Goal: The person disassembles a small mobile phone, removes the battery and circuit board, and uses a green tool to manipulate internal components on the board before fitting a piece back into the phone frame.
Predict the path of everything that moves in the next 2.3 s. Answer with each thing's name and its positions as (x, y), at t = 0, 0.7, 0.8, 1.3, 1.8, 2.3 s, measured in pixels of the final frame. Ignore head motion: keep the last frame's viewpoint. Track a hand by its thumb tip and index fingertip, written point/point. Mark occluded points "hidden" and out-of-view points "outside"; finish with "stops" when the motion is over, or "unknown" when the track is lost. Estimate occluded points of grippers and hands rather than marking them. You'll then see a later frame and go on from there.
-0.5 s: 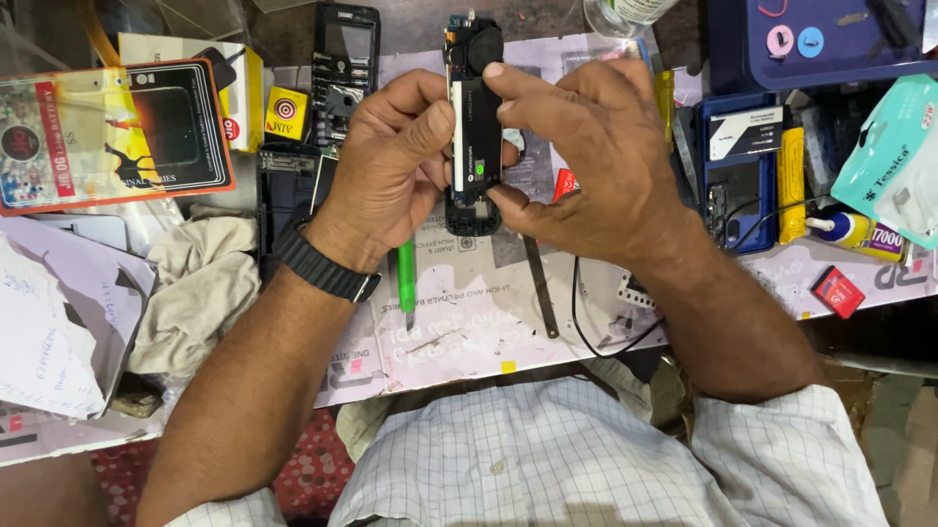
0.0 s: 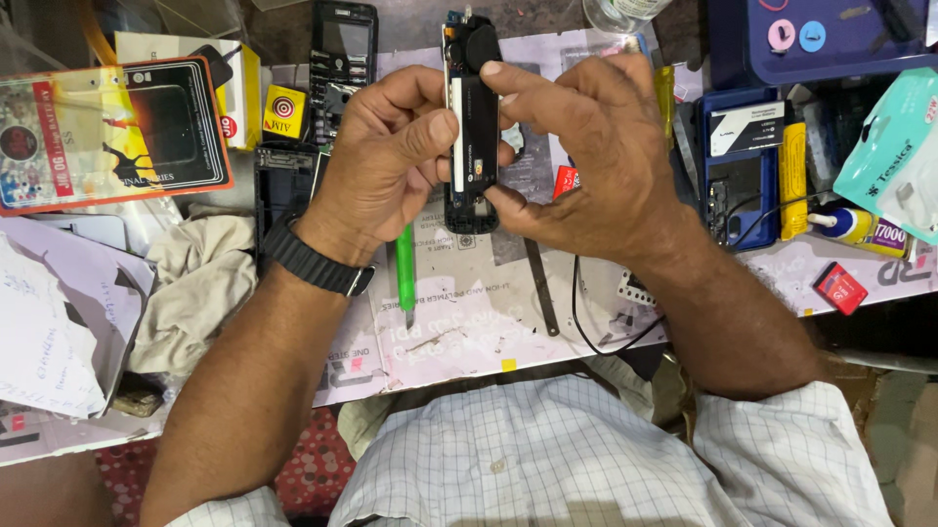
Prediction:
phone circuit board with black battery: (471, 108) (468, 105) (468, 106) (468, 102) (464, 92) (449, 76)
left hand: (446, 115)/(467, 102) (441, 112)/(458, 96) (441, 112)/(460, 97) (443, 108)/(456, 103) (441, 106)/(450, 102) (436, 96)/(437, 93)
right hand: (496, 168)/(517, 103) (491, 185)/(500, 140) (493, 181)/(500, 140) (494, 176)/(500, 139) (491, 181)/(491, 130) (474, 171)/(493, 117)

